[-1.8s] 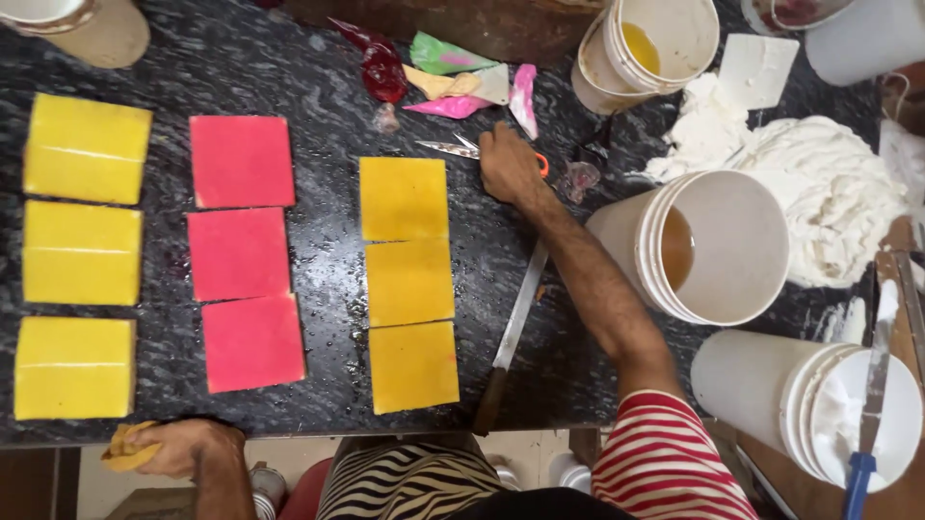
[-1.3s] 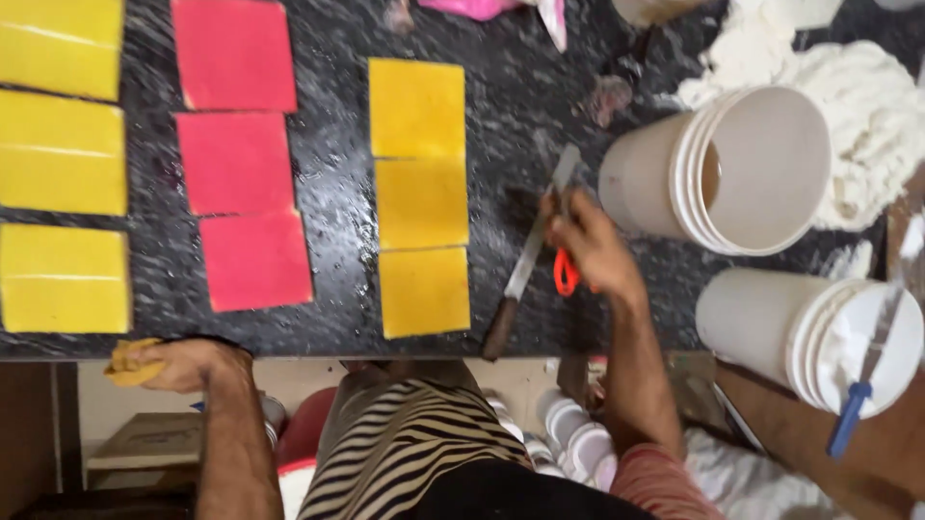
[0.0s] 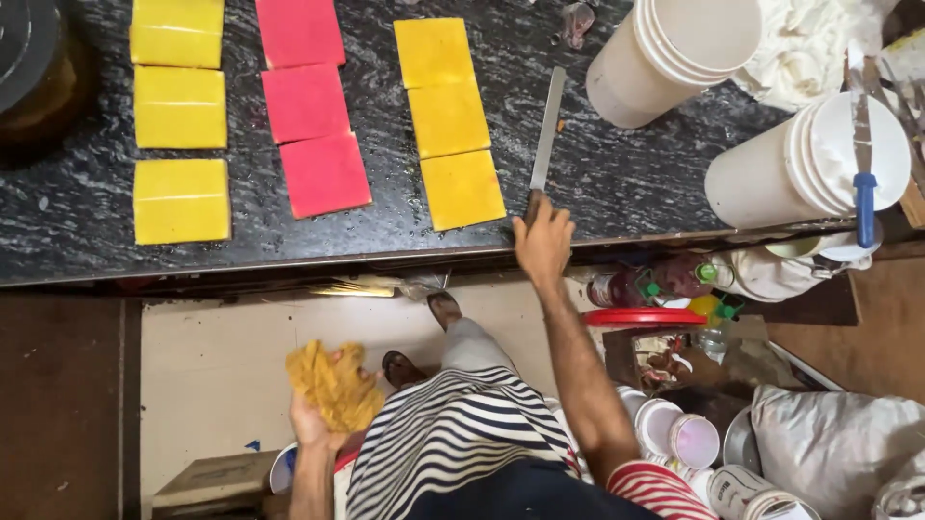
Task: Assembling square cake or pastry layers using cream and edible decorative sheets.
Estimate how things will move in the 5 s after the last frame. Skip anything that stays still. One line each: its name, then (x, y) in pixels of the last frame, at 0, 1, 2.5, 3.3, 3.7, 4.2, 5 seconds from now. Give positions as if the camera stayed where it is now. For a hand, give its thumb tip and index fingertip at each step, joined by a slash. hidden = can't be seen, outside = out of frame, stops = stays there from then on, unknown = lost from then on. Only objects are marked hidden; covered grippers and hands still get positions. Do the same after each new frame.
yellow cloth: (332, 384) (505, 261) (593, 293) (662, 258) (662, 219) stops
long wooden-handled knife: (545, 152) (609, 169) (587, 178) stops
blue-handled palette knife: (861, 144) (861, 144) (861, 144) (861, 144) (861, 144) (880, 197) (852, 365)
white stacked bucket of cream: (807, 165) (807, 165) (807, 165) (807, 165) (807, 165) (807, 165) (841, 246)
left hand: (299, 369)/(336, 350) (491, 262)/(500, 249) (580, 338)/(597, 357) (569, 326)/(572, 292) (589, 292)/(596, 267) (728, 268)/(725, 270) (861, 264)/(832, 224)
right hand: (520, 218)/(542, 190) (597, 236)/(621, 209) (635, 277)/(593, 260) (673, 239)/(665, 235) (678, 213)/(727, 191) (861, 219)/(888, 217) (852, 415)/(849, 377)

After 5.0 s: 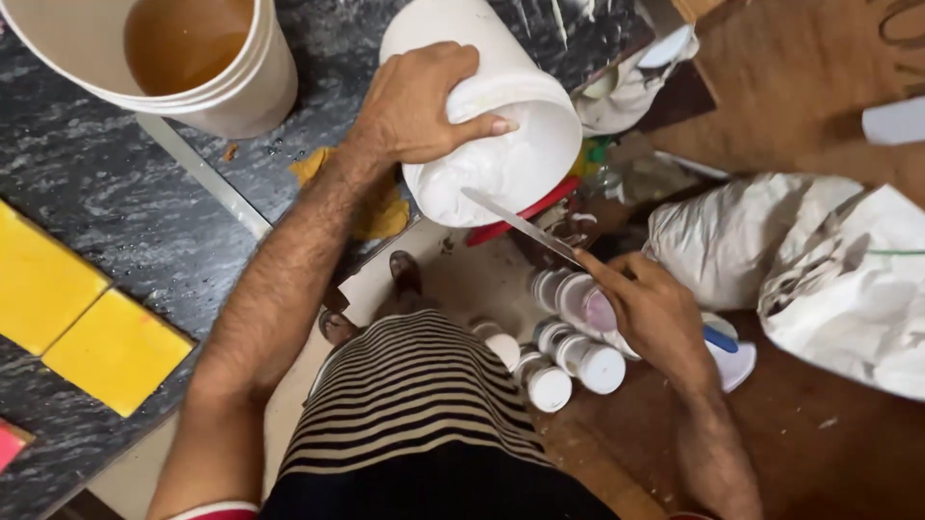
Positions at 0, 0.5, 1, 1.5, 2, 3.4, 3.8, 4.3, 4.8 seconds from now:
blue-handled palette knife: (564, 251) (534, 282) (524, 287) (437, 289) (271, 398) (205, 374) (211, 379) (220, 313) (216, 356)
white stacked bucket of cream: (484, 113) (478, 109) (469, 79) (400, 32) stops
golden yellow square cake layer: (118, 351) (118, 351) (118, 351) (118, 351) (114, 334) (21, 395) stops
left hand: (505, 130)/(460, 90) (505, 128)/(458, 89) (432, 44)/(397, 64) (169, 330)/(110, 345) (155, 317)/(109, 330) (142, 446)/(78, 438) (138, 427)/(76, 429) (132, 430)/(69, 432) (129, 431)/(66, 435)
right hand: (603, 291)/(579, 255) (565, 318)/(556, 286) (551, 319)/(534, 296) (483, 319)/(463, 301) (330, 417)/(323, 378) (263, 376)/(239, 359) (266, 390)/(248, 364) (265, 324)/(256, 295) (263, 359)/(239, 339)

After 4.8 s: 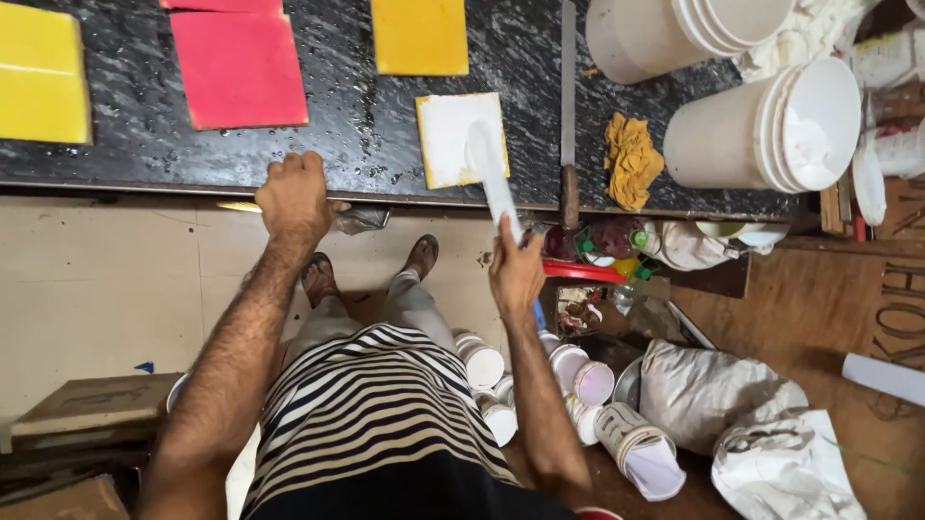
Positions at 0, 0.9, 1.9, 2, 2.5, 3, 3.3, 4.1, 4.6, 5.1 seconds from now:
blue-handled palette knife: (504, 214) (586, 265) (617, 245) (618, 244) (618, 243) (616, 238) (621, 238) (603, 237) (613, 244) (528, 189)
golden yellow square cake layer: (421, 35) (420, 46) (467, 166) (464, 165) (459, 151) (452, 153) stops
left hand: (344, 208)/(311, 171) (421, 42)/(393, 25) (463, 166)/(456, 137) (461, 164)/(452, 133) (453, 149)/(439, 121) (453, 154)/(439, 122) (425, 161)/(394, 131) (479, 139)/(453, 82) (516, 169)/(508, 150) (439, 147)/(393, 118)
right hand: (495, 241)/(502, 214) (584, 297)/(581, 270) (623, 281)/(612, 251) (623, 282)/(614, 254) (621, 283)/(607, 259) (621, 283)/(604, 256) (625, 282)/(611, 254) (607, 279)/(601, 252) (615, 286)/(613, 259) (534, 247)/(535, 218)

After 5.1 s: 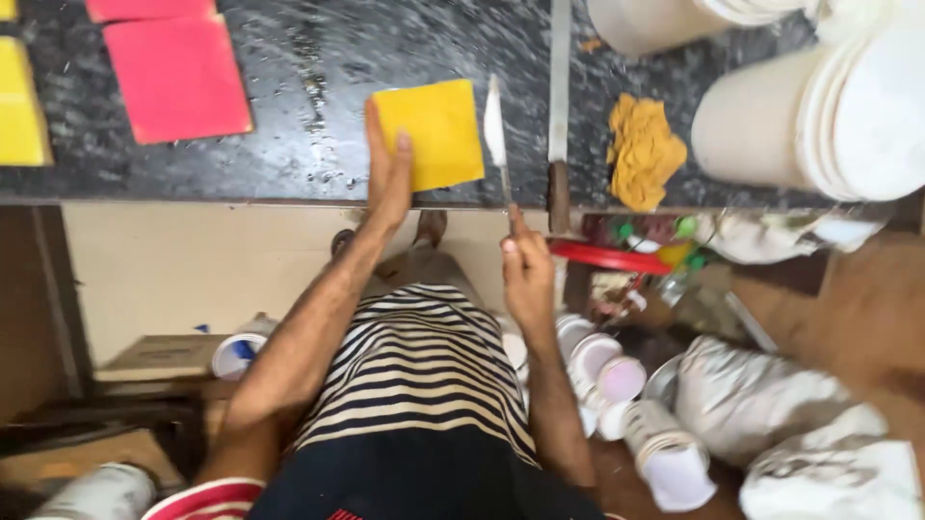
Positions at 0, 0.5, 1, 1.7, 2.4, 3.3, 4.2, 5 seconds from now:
blue-handled palette knife: (504, 181) (431, 161) (487, 196) (475, 178) (466, 201) (887, 66) (856, 113) (856, 113)
golden yellow square cake layer: (429, 136) (429, 136) (429, 136) (429, 136) (429, 136) (429, 136) (410, 169) (401, 169)
left hand: (400, 131)/(358, 98) (329, 155)/(290, 112) (319, 175)/(305, 141) (318, 170)/(307, 140) (311, 169)/(301, 141) (341, 212)/(315, 160) (389, 180)/(341, 144) (387, 180)/(341, 141)
right hand: (506, 245)/(512, 212) (442, 211)/(448, 180) (484, 230)/(492, 198) (476, 218)/(483, 184) (468, 243)/(472, 210) (859, 115)/(885, 111) (437, 167)/(450, 152) (426, 165)/(439, 150)

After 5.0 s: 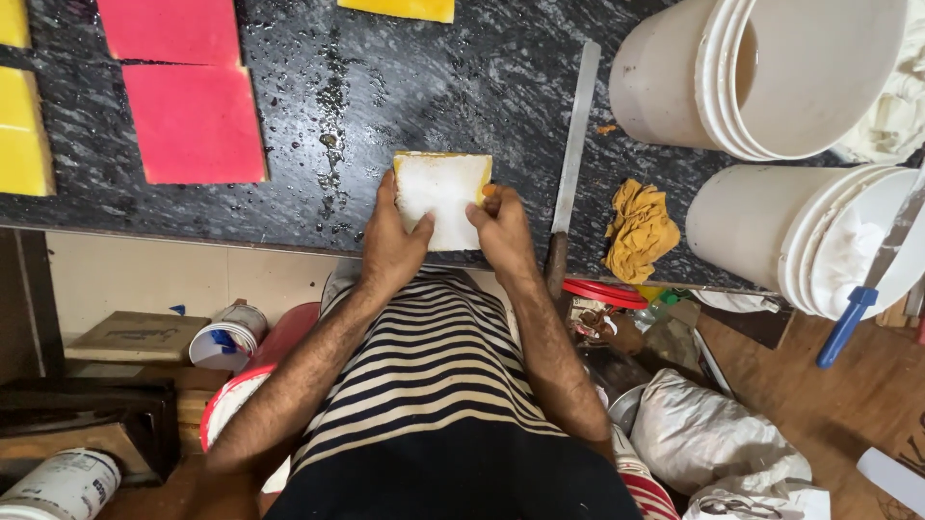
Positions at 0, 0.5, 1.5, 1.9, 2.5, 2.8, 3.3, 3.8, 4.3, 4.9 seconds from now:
golden yellow square cake layer: (441, 201) (440, 201) (450, 168) (446, 191) (446, 191) (446, 191) hidden hidden hidden hidden
golden yellow square cake layer: (397, 9) (397, 9) (397, 9) (397, 9) outside (468, 140) (456, 175) (441, 180) stops
left hand: (430, 216)/(389, 169) (429, 217)/(386, 169) (444, 201)/(382, 140) outside outside (451, 133)/(463, 101) (428, 175)/(403, 146) (456, 169)/(406, 112) (518, 175)/(509, 116) (509, 178)/(502, 115)
right hand: (470, 206)/(484, 191) (465, 209)/(474, 187) (493, 201)/(511, 163) (531, 199)/(551, 173) (535, 212)/(540, 192) (538, 156)/(523, 134) (490, 172)/(510, 162) (511, 169)/(510, 139) (547, 211)/(538, 189) (549, 211)/(553, 181)

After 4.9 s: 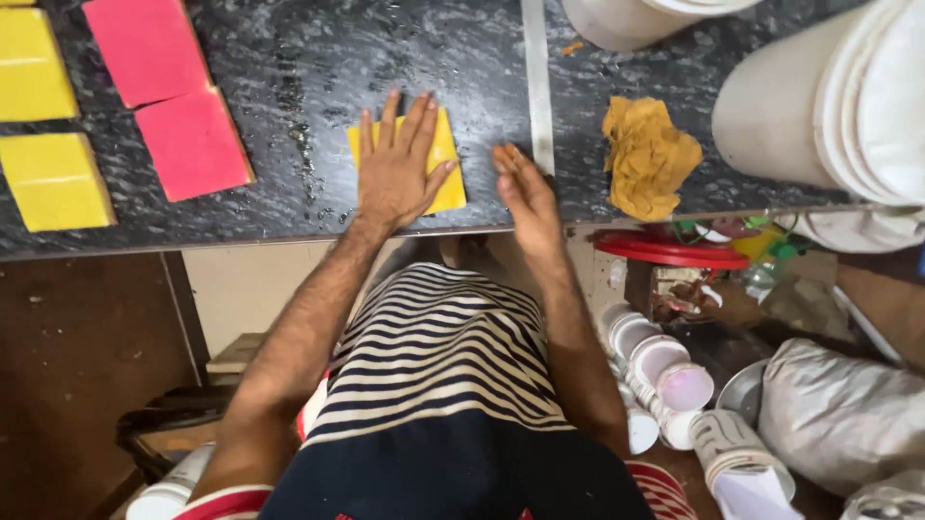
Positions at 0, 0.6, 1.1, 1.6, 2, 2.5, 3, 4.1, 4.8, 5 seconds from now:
blue-handled palette knife: (900, 98) (900, 98) (900, 98) (900, 98) (900, 98) (900, 98) outside (735, 365) (705, 304) (501, 317)
white stacked bucket of cream: (830, 104) (830, 104) (830, 104) (830, 104) (830, 104) (830, 104) (830, 104) outside (712, 218) (627, 216)
left hand: (450, 158)/(426, 99) (353, 206)/(294, 171) (208, 267)/(164, 234) (191, 258)/(167, 236) (254, 218)/(229, 192) (425, 211)/(393, 149) (835, 166)/(814, 115) outside/(892, 151) (222, 192)/(166, 193) (212, 157)/(139, 164)
right hand: (501, 180)/(507, 150) (455, 177)/(459, 120) (341, 185)/(320, 179) (363, 254)/(347, 246) (411, 207)/(363, 191) (498, 258)/(473, 215) outside (733, 417)/(725, 381) (692, 391)/(682, 354) (489, 392)/(497, 353)

